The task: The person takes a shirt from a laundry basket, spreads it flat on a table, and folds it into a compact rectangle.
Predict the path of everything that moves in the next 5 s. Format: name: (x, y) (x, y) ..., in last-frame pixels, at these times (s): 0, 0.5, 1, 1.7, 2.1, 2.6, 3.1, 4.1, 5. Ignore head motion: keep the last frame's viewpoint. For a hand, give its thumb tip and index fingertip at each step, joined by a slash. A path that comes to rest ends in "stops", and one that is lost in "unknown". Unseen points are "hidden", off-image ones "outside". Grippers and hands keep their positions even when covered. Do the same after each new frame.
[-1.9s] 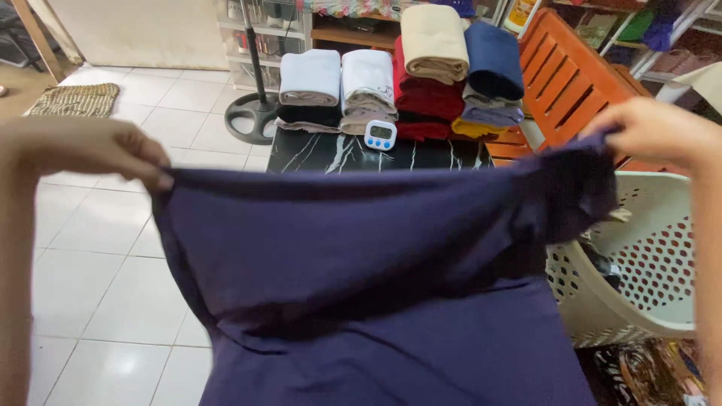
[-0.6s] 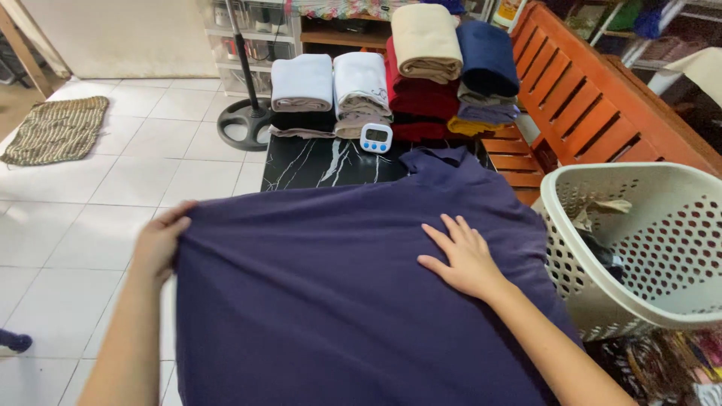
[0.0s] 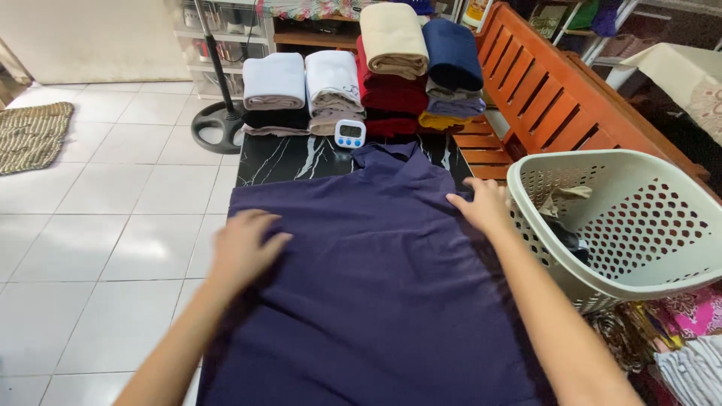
dark purple T-shirt: (367, 293) (381, 284) (389, 286) (380, 290) (376, 293) (387, 301) (384, 300) (362, 261) (377, 297)
left hand: (287, 238)/(275, 218) (350, 250)/(330, 211) (335, 240)/(323, 206) outside outside (280, 351)/(256, 306) (297, 350)/(282, 296) (236, 193)/(225, 183) (160, 298)/(163, 288)
right hand: (450, 198)/(467, 179) (467, 170)/(478, 160) (474, 242)/(489, 211) (429, 289)/(431, 253) (431, 289)/(432, 252) (475, 285)/(486, 251) (474, 264)/(477, 243) (456, 117)/(453, 113) (532, 277)/(524, 264)

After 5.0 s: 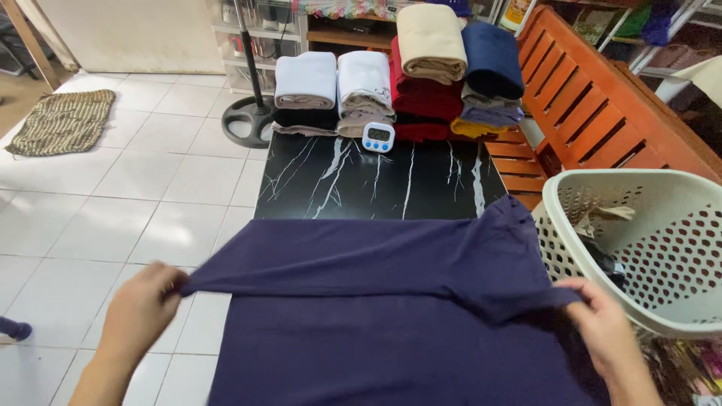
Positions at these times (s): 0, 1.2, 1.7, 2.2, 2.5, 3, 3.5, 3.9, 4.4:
dark purple T-shirt: (395, 310) (400, 321) (388, 318) (387, 314) (371, 316) (384, 316) (394, 321) (389, 321) (384, 319)
left hand: (179, 290)/(183, 280) (210, 304)/(237, 324) (184, 312)/(209, 290) (201, 253)/(221, 262) (170, 226)/(178, 220) (177, 283)/(168, 242) (195, 290)/(194, 268) (313, 270)/(307, 245) (292, 269)/(266, 229)
right hand: (564, 304)/(555, 289) (321, 328)/(312, 308) (269, 326)/(270, 322) (263, 338)/(266, 334) (260, 330)/(261, 328) (285, 319)/(283, 306) (307, 308)/(308, 299) (413, 275)/(418, 241) (429, 233)/(434, 214)

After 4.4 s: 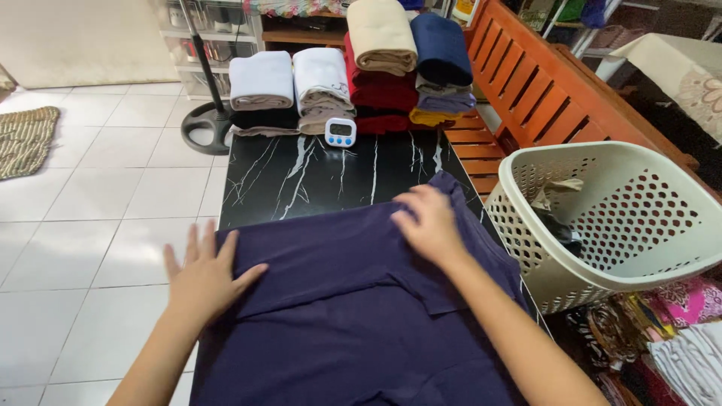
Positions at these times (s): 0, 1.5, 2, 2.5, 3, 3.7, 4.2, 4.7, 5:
left hand: (263, 266)/(233, 230) (400, 255)/(385, 215) (405, 304)/(412, 287) (401, 309)/(414, 293) (402, 306)/(405, 300) (380, 240)/(371, 221) (390, 276)/(386, 243) (370, 269)/(383, 241) (371, 288)/(386, 261)
right hand: (396, 216)/(400, 198) (468, 190)/(481, 178) (503, 304)/(485, 280) (522, 322)/(493, 294) (512, 315)/(490, 286) (455, 228)/(455, 215) (460, 248)/(459, 227) (495, 229)/(480, 221) (496, 267)/(479, 259)

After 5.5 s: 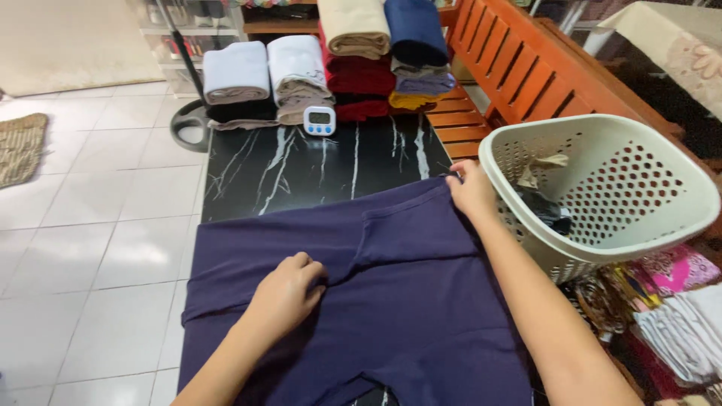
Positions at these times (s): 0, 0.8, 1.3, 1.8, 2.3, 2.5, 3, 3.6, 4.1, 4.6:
dark purple T-shirt: (352, 293) (339, 290) (338, 290) (336, 278) (334, 300) (334, 288) (330, 256) (343, 250) (342, 241) (326, 242)
left hand: (322, 291)/(321, 277) (309, 388)/(300, 368) (296, 381)/(302, 356) (106, 391)/(114, 363) outside outside/(9, 397) (72, 278)/(83, 273) (162, 284)/(166, 278) (158, 321)/(191, 309) (73, 295)/(90, 287)
right hand: (446, 176)/(457, 165) (395, 223)/(400, 197) (417, 369)/(385, 335) (499, 278)/(488, 272) (566, 312)/(545, 301) (538, 248)/(528, 241) (422, 162)/(419, 163) (281, 196)/(269, 184) (153, 282)/(190, 257) (137, 247)/(142, 241)

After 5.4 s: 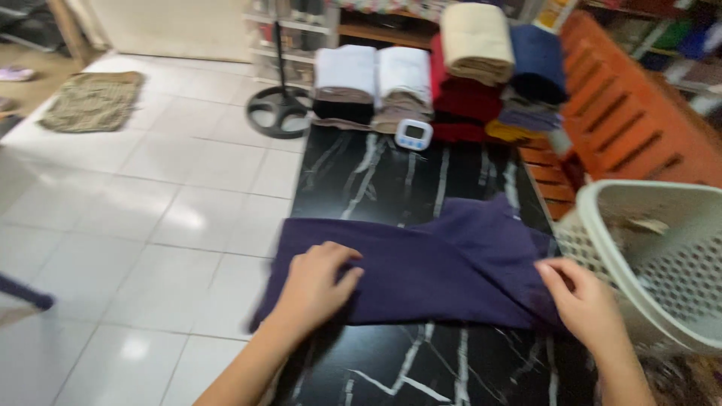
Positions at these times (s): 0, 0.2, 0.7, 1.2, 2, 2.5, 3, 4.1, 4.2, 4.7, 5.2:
dark purple T-shirt: (412, 273) (395, 274) (413, 312) (405, 307) (409, 305) (424, 304) (417, 309) (405, 310) (404, 310) (417, 307) (413, 305)
left hand: (360, 273)/(355, 259) (413, 291)/(409, 275) (423, 348)/(417, 294) (505, 239)/(495, 218) (485, 215)/(481, 202) (440, 302)/(442, 273) (418, 277)/(403, 240) (438, 220)/(444, 212) (433, 228)/(432, 225) (437, 229)/(448, 210) (447, 331)/(456, 320)
right hand: (537, 272)/(534, 267) (538, 325)/(550, 308) (553, 328)/(551, 309) (556, 326)/(557, 304) (563, 332)/(560, 309) (447, 312)/(456, 275) (517, 294)/(538, 258) (491, 204)/(484, 185) (492, 202)/(485, 187) (517, 223)/(510, 197) (538, 357)/(529, 330)

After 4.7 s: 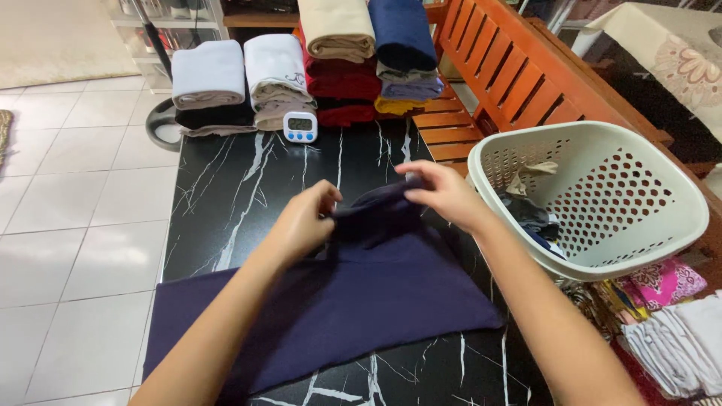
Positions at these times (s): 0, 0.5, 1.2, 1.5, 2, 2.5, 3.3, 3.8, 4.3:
dark purple T-shirt: (322, 310) (311, 312) (310, 325) (310, 322) (315, 320) (347, 306) (305, 307) (298, 304) (295, 308)
left hand: (329, 223)/(336, 201) (348, 331)/(356, 317) (387, 312)/(375, 268) (393, 324)/(380, 273) (398, 332)/(388, 275) (445, 317)/(435, 263) (358, 248)/(364, 238) (377, 252)/(369, 229) (391, 267)/(382, 229)
right hand: (408, 198)/(397, 173) (443, 329)/(433, 304) (430, 245)/(445, 211) (436, 239)/(449, 213) (433, 271)/(440, 229) (501, 251)/(502, 196) (412, 297)/(393, 258) (400, 332)/(393, 322) (393, 363)/(378, 335)

